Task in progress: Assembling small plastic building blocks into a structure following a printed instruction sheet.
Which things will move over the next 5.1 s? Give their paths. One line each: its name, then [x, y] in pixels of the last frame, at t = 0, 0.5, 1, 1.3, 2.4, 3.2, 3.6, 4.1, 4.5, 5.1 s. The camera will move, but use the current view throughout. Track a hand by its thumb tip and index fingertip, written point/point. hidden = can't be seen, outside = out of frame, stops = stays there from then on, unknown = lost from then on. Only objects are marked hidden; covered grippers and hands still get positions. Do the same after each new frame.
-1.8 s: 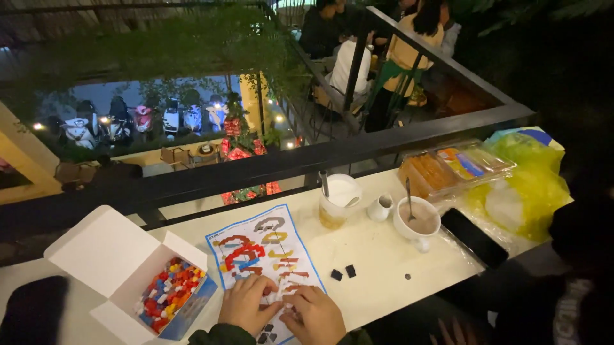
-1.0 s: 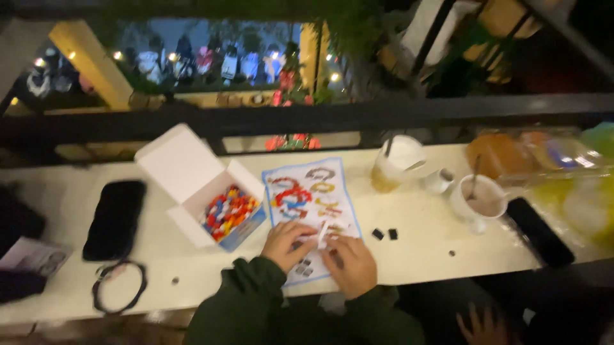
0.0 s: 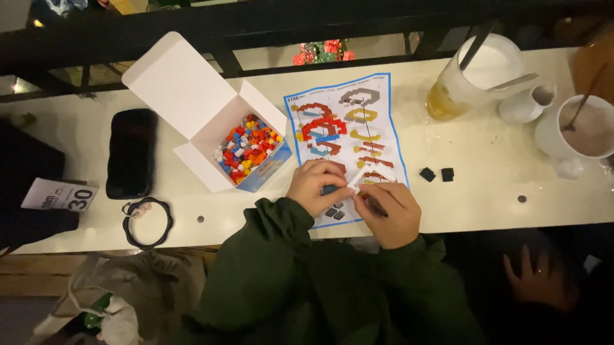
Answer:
white block assembly: [356, 180] [359, 169] [372, 171] [362, 168] [385, 159] [376, 154] [373, 148] stops
left hand: [353, 191]/[347, 188] [349, 182]/[348, 180] [353, 182]/[349, 178] [354, 181]/[350, 178] [373, 184]/[367, 182] [361, 179]/[357, 179] [357, 173]/[355, 173] [359, 172]/[357, 173] stops
right hand: [357, 194]/[361, 188] [355, 188]/[360, 179] [358, 189]/[362, 180] [357, 188]/[361, 179] [379, 192]/[377, 184] [372, 182]/[371, 177] stops

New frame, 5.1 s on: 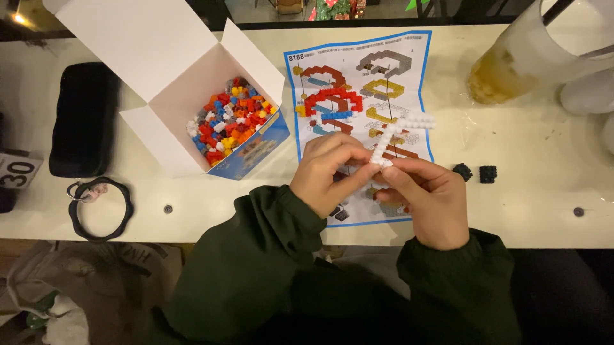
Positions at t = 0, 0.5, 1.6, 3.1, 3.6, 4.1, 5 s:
white block assembly: [395, 133] [395, 139] [400, 160] [383, 166] [370, 165] [374, 161] [356, 169]
left hand: [378, 167]/[371, 161] [377, 170]/[371, 166] [370, 180]/[363, 173] [310, 169]/[317, 154] [336, 169]/[344, 152] [343, 177]/[334, 156] [337, 172]/[336, 159]
right hand: [387, 172]/[388, 163] [384, 177]/[386, 167] [373, 183]/[379, 174] [370, 166]/[367, 151] [357, 161]/[358, 154] [360, 157]/[357, 147] [357, 177]/[353, 158]

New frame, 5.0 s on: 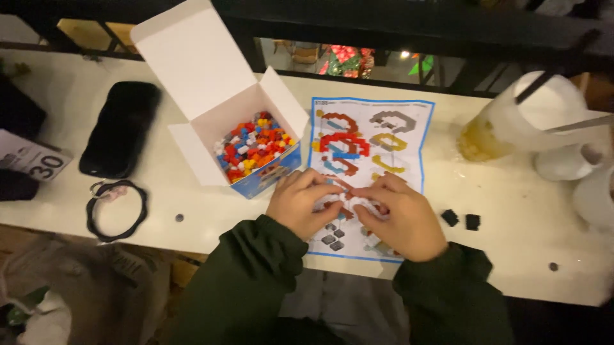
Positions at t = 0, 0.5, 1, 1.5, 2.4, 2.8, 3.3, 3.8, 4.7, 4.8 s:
white block assembly: [358, 202] [363, 200] [367, 215] [356, 213] [365, 211] [355, 208] [355, 209] [352, 211] [359, 210] [366, 212]
right hand: [358, 210]/[356, 193] [355, 206]/[357, 184] [383, 215]/[387, 183] [352, 206]/[351, 190] [376, 218]/[382, 187] [357, 204]/[356, 189] [355, 207]/[355, 196] [354, 207]/[354, 197] [361, 209]/[382, 176] [400, 195]/[446, 160]

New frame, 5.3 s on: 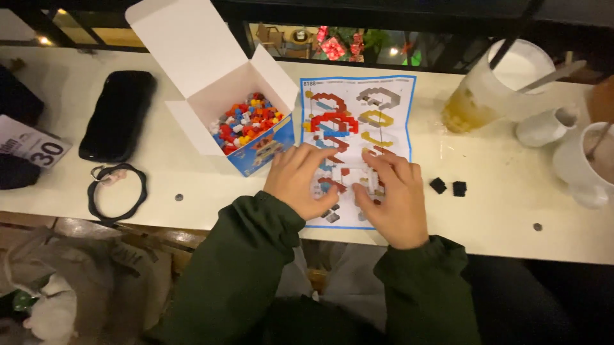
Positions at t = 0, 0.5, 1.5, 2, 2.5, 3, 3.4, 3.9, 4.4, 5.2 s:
left hand: [335, 188]/[336, 152] [315, 191]/[313, 163] [307, 187]/[310, 151] [302, 199]/[310, 173] [300, 199]/[315, 174] [301, 199]/[314, 175] [300, 199]/[312, 176] [301, 199]/[308, 179] [302, 198]/[307, 179] [234, 151]/[239, 143]
right hand: [356, 186]/[365, 155] [364, 178]/[367, 170] [369, 174]/[363, 161] [367, 171]/[364, 162] [366, 172]/[365, 164] [367, 171]/[364, 163] [366, 173]/[365, 163] [368, 173]/[366, 163] [355, 184]/[347, 171] [354, 190]/[347, 177]

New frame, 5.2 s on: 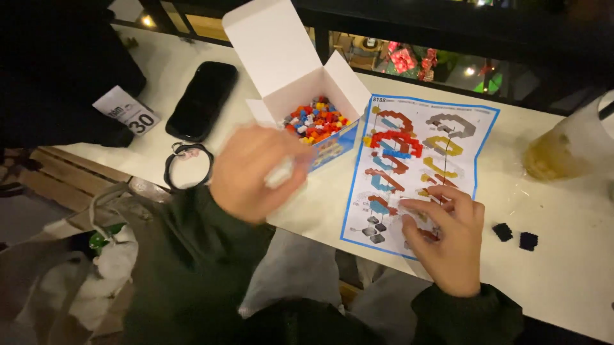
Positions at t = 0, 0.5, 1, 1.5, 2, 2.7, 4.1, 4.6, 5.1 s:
white block assembly: [410, 210] [414, 215] [424, 215] [428, 222] [429, 224] [416, 218] stops
small white block: hidden hidden hidden hidden [267, 141] [403, 203] [403, 202] hidden hidden
left hand: [305, 158]/[312, 153] [310, 111]/[315, 110] [341, 106]/[337, 108] [326, 99]/[321, 110] [269, 157]/[277, 141] [400, 207]/[401, 201] stops
right hand: [407, 217]/[403, 203] [407, 220]/[406, 205] [411, 217]/[418, 204] [422, 218]/[421, 208] [421, 219]/[422, 209] [404, 223]/[413, 198] [420, 207]/[412, 191] [418, 208]/[412, 191] [415, 206]/[410, 192]

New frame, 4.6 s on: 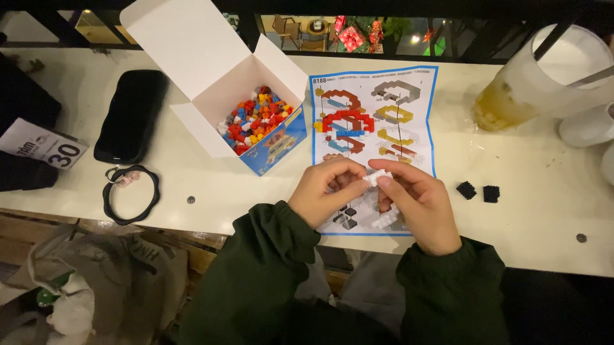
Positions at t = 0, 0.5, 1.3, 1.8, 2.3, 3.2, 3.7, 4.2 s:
white block assembly: [382, 194] [381, 193] [378, 193] [375, 197] [376, 195] [372, 193] [364, 167] [316, 199]
left hand: [367, 182]/[366, 180] [365, 182]/[365, 179] [367, 185]/[364, 181] [368, 186]/[362, 184] [366, 185]/[362, 181] [364, 183]/[364, 177] [341, 157]/[341, 159] [324, 200]/[316, 192]
right hand: [382, 181]/[373, 165] [379, 180]/[372, 167] [375, 184]/[371, 173] [373, 188]/[370, 175] [371, 186]/[371, 174] [372, 183]/[378, 177] [376, 183]/[384, 155] [417, 175]/[413, 156]

